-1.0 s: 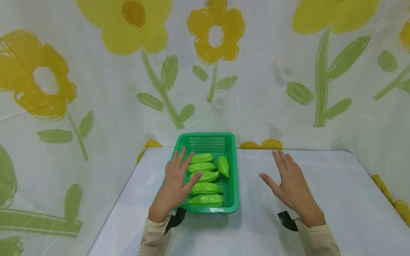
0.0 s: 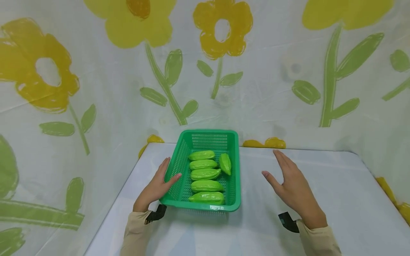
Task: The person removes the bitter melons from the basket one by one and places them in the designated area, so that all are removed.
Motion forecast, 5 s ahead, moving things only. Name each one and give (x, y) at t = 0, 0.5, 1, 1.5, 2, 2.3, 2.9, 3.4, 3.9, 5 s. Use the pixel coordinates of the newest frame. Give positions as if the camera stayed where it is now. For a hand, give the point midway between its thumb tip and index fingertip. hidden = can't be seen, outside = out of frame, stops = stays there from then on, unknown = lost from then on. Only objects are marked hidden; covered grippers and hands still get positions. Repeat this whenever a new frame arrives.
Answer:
left hand: (172, 166) (173, 171) (175, 171) (179, 172) (179, 176) (180, 177) unknown
right hand: (268, 163) (268, 163) (266, 163) (261, 163) (243, 145) (234, 140) (224, 144) (220, 154) (221, 162) (221, 162)

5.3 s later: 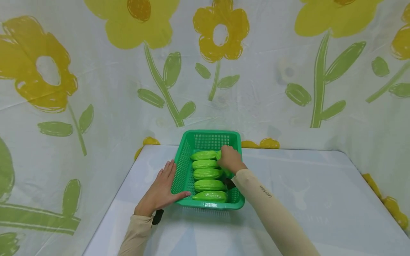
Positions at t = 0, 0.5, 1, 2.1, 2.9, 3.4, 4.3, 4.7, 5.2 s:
green bitter melon: (222, 161) (222, 161) (221, 159) (232, 156) (244, 152) (253, 154) (259, 161) (258, 166) (255, 169)
right hand: (219, 162) (223, 157) (221, 153) (234, 152) (247, 148) (256, 149) (262, 158) (261, 163) (259, 167)

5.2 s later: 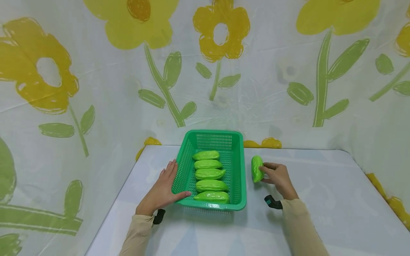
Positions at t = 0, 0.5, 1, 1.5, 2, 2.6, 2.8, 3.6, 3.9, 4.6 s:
right hand: (261, 167) (260, 169) (259, 170) (258, 171) (258, 172) (263, 166) (264, 164) (261, 152) (258, 150) (244, 144)

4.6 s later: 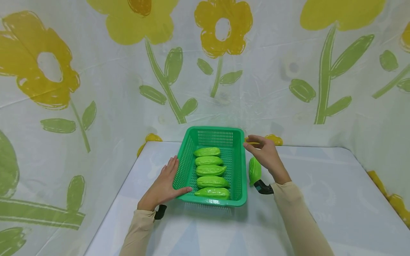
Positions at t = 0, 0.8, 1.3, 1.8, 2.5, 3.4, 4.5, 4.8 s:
right hand: (245, 141) (221, 147) (215, 154) (212, 160) (211, 165) (211, 169) (212, 167) (212, 166)

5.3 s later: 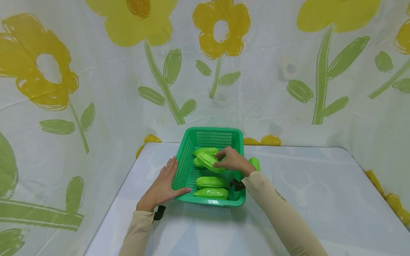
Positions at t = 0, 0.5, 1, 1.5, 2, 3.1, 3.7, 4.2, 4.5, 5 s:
green bitter melon: (211, 162) (213, 158) (217, 155) (225, 151) (234, 149) (251, 150) (258, 154) (264, 157) (267, 159) (269, 163)
right hand: (212, 162) (214, 158) (218, 154) (227, 151) (237, 149) (253, 150) (262, 154) (268, 158) (270, 159) (272, 163)

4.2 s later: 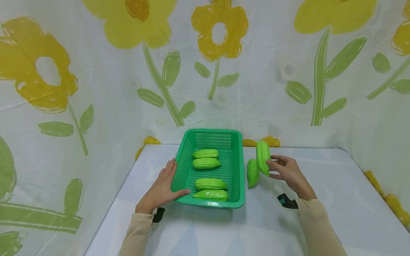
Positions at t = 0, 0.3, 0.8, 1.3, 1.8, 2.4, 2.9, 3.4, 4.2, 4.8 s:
green bitter melon: (263, 158) (266, 160) (268, 164) (269, 167) (269, 170) (268, 172) stops
right hand: (267, 159) (269, 160) (271, 164) (273, 168) (272, 171) (271, 174) (271, 174) (271, 175) (271, 175) (276, 172)

